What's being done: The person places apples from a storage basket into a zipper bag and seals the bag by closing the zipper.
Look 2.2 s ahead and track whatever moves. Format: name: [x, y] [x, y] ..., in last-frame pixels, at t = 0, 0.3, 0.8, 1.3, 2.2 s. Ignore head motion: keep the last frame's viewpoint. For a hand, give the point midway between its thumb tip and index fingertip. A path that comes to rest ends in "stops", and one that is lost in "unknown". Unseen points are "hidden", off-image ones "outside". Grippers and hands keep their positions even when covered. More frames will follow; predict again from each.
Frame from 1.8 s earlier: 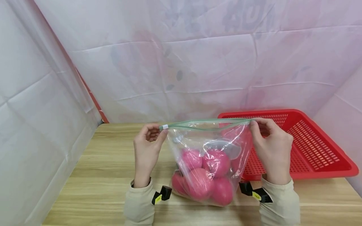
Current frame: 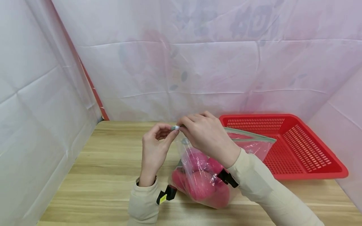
right hand: [184, 128] [185, 128] [183, 129] [186, 129] [192, 128]

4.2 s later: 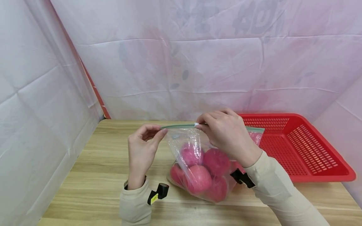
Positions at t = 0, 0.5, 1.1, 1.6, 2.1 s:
right hand: [204, 126] [209, 125] [216, 125] [220, 124] [224, 124]

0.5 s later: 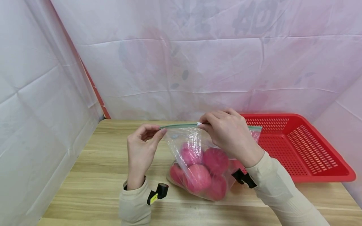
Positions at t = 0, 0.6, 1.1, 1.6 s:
right hand: [207, 125] [214, 125] [218, 124] [222, 124]

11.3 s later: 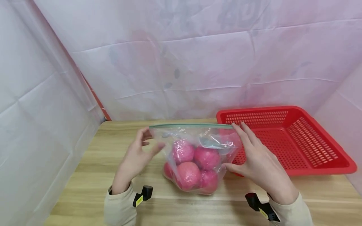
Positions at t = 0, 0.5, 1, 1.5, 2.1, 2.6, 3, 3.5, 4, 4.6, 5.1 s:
clear zipper bag of apples: [195, 158] [195, 158] [195, 154] [193, 143] [188, 136] [187, 135] [185, 135] [184, 137] [184, 143] [182, 143] [183, 139]
left hand: [164, 138] [186, 162] [187, 156] [185, 149] [181, 140] [179, 139] [177, 137] [176, 138] [172, 135] [176, 135] [179, 136]
right hand: [234, 145] [228, 148] [225, 144] [209, 158] [210, 166] [207, 160] [206, 156] [206, 156] [203, 163] [201, 159] [194, 159]

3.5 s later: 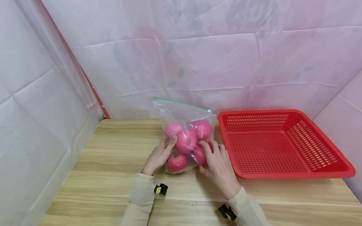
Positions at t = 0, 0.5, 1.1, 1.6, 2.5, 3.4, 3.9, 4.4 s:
left hand: [177, 137] [174, 135] [178, 134] [181, 135] [186, 139] [185, 140] [185, 142] [186, 144]
right hand: [207, 156] [204, 162] [202, 158] [195, 159] [197, 162] [196, 161] [198, 162] [201, 162]

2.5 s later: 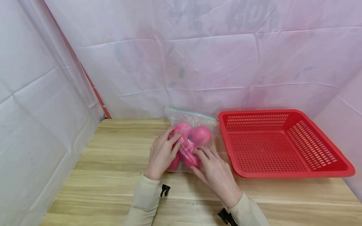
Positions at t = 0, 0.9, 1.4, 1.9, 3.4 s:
left hand: [187, 139] [186, 140] [186, 142] [187, 144] [186, 148]

